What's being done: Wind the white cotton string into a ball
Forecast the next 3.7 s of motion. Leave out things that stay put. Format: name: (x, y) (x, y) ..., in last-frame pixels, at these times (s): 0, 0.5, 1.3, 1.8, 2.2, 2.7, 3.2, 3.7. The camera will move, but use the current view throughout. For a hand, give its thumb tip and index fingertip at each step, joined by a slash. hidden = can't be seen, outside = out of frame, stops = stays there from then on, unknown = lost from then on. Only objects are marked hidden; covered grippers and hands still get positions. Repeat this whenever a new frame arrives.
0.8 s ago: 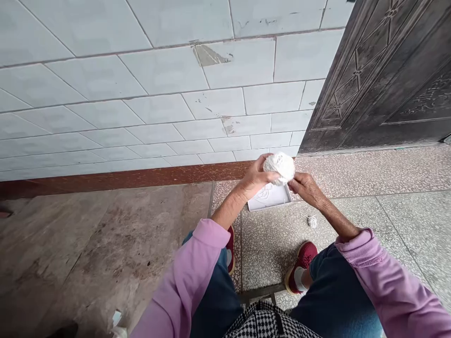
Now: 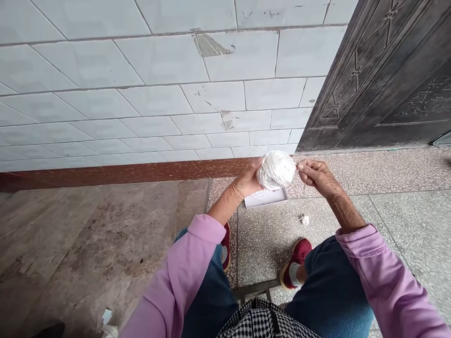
large ball of white string: (277, 170) (252, 152) (261, 157) (281, 178) (259, 162) (263, 163) (165, 141) (157, 152)
loose strand of white string: (296, 166) (268, 179) (268, 182) (293, 164) (268, 183) (281, 173) (282, 168) (282, 175)
small clump of white string: (304, 220) (304, 220) (304, 220) (288, 222) (280, 214) (268, 217) (317, 188) (315, 194)
left hand: (262, 156)/(282, 158) (260, 156)/(248, 141) (268, 164)/(259, 147) (274, 181)/(282, 168) (266, 168)/(255, 150) (248, 157)/(264, 146) (147, 137)/(160, 138) (148, 150)/(153, 149)
right hand: (298, 165)/(299, 172) (273, 191)/(274, 199) (272, 187)/(272, 195) (289, 164)/(295, 173) (271, 187)/(273, 195) (278, 169)/(282, 179) (307, 178)/(312, 182) (316, 185)/(320, 191)

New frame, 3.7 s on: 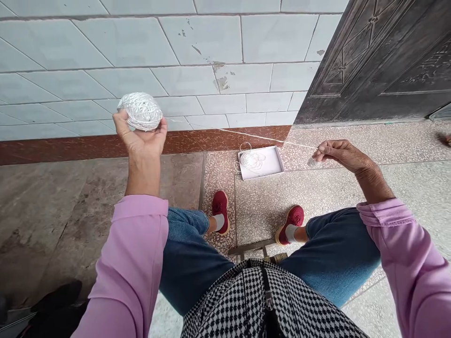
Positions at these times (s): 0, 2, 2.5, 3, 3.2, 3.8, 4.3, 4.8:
large ball of white string: (140, 111) hidden hidden (206, 105) (251, 108) (266, 138) (264, 135) (260, 132)
loose strand of white string: (282, 141) hidden hidden (234, 141) (273, 138) (288, 122) (271, 152) (261, 157)
small clump of white string: (312, 162) hidden (365, 222) hidden hidden hidden hidden hidden

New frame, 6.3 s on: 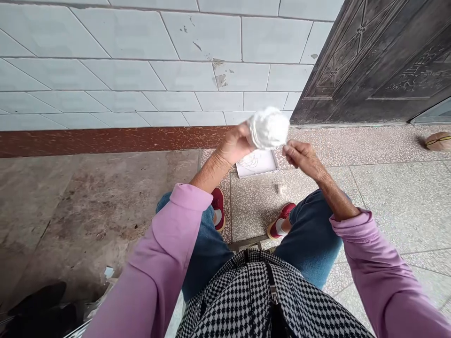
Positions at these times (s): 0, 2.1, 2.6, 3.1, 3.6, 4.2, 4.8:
large ball of white string: (269, 129) (110, 140) (95, 156) (203, 108) (249, 114) (285, 131) (280, 125)
loose strand of white string: (284, 146) hidden hidden (223, 149) (250, 137) hidden hidden
small clump of white string: (281, 189) (296, 173) stops
left hand: (259, 133)/(265, 126) (99, 133)/(110, 136) (67, 129)/(96, 154) (193, 107)/(195, 101) (248, 113)/(238, 111) (282, 133)/(278, 122) (275, 126)/(280, 120)

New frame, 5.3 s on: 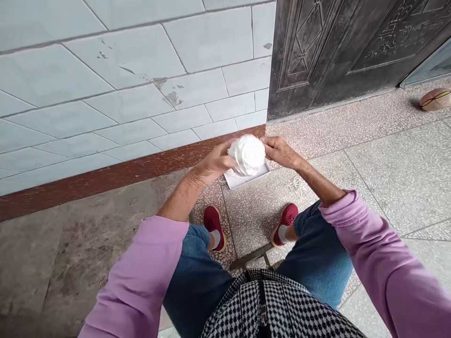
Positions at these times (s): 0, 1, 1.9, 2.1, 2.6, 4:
large ball of white string: (247, 155) (249, 164) (241, 156) (228, 130) (244, 164) (218, 125)
loose strand of white string: hidden (260, 146) (249, 146) (247, 147) (256, 147) (241, 142)
left hand: (239, 162)/(247, 148) (247, 173)/(250, 155) (230, 157)/(247, 141) (215, 127)/(229, 118) (248, 169)/(249, 155) (211, 120)/(217, 112)
right hand: (253, 144)/(263, 155) (255, 141)/(262, 151) (252, 139)/(262, 150) (244, 144)/(251, 156) (249, 149)/(263, 155) (248, 147)/(254, 160)

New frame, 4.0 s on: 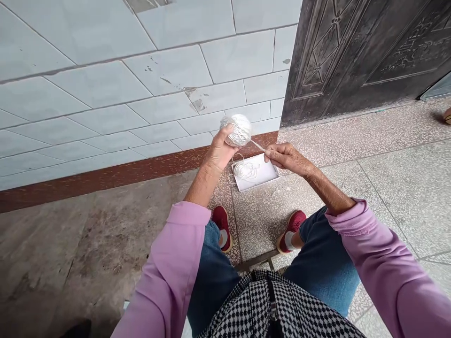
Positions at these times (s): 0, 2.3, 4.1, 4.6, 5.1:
large ball of white string: (237, 130) (195, 141) (210, 163) (251, 169) (270, 173)
loose strand of white string: (258, 146) (254, 178) hidden hidden (294, 189)
left hand: (232, 125)/(236, 117) (194, 133)/(195, 138) (203, 150)/(212, 158) (248, 161)/(248, 169) (257, 155)/(258, 158)
right hand: (264, 150)/(268, 163) (337, 143)/(339, 147) unknown

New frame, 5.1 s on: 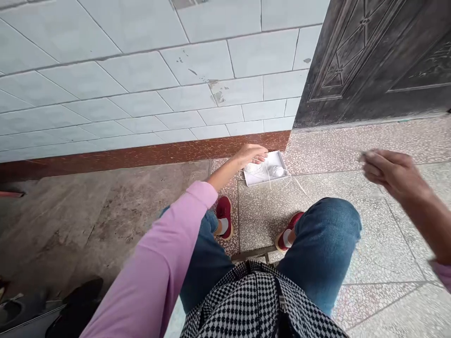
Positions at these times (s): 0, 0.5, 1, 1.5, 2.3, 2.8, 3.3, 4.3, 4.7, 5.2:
loose strand of white string: (300, 185) (263, 121) (298, 143) (275, 147) (263, 146) (262, 144) (271, 146) (269, 140) (266, 134) (260, 155)
left hand: (267, 150)/(268, 153) (290, 152)/(290, 160) (278, 148)/(274, 159) (276, 146)/(273, 156) (260, 126)/(260, 132) (252, 118)/(255, 127) (270, 148)/(267, 157) (265, 135)/(263, 152) (257, 126)/(258, 143) (264, 142)/(260, 149)
right hand: (362, 150)/(367, 161) (278, 121)/(281, 130) (328, 115)/(327, 123) (278, 148)/(275, 143) (273, 150)/(275, 158) (268, 156)/(268, 163) (274, 142)/(277, 153) (274, 141)/(282, 151) (278, 138)/(281, 145) (263, 161)/(264, 168)

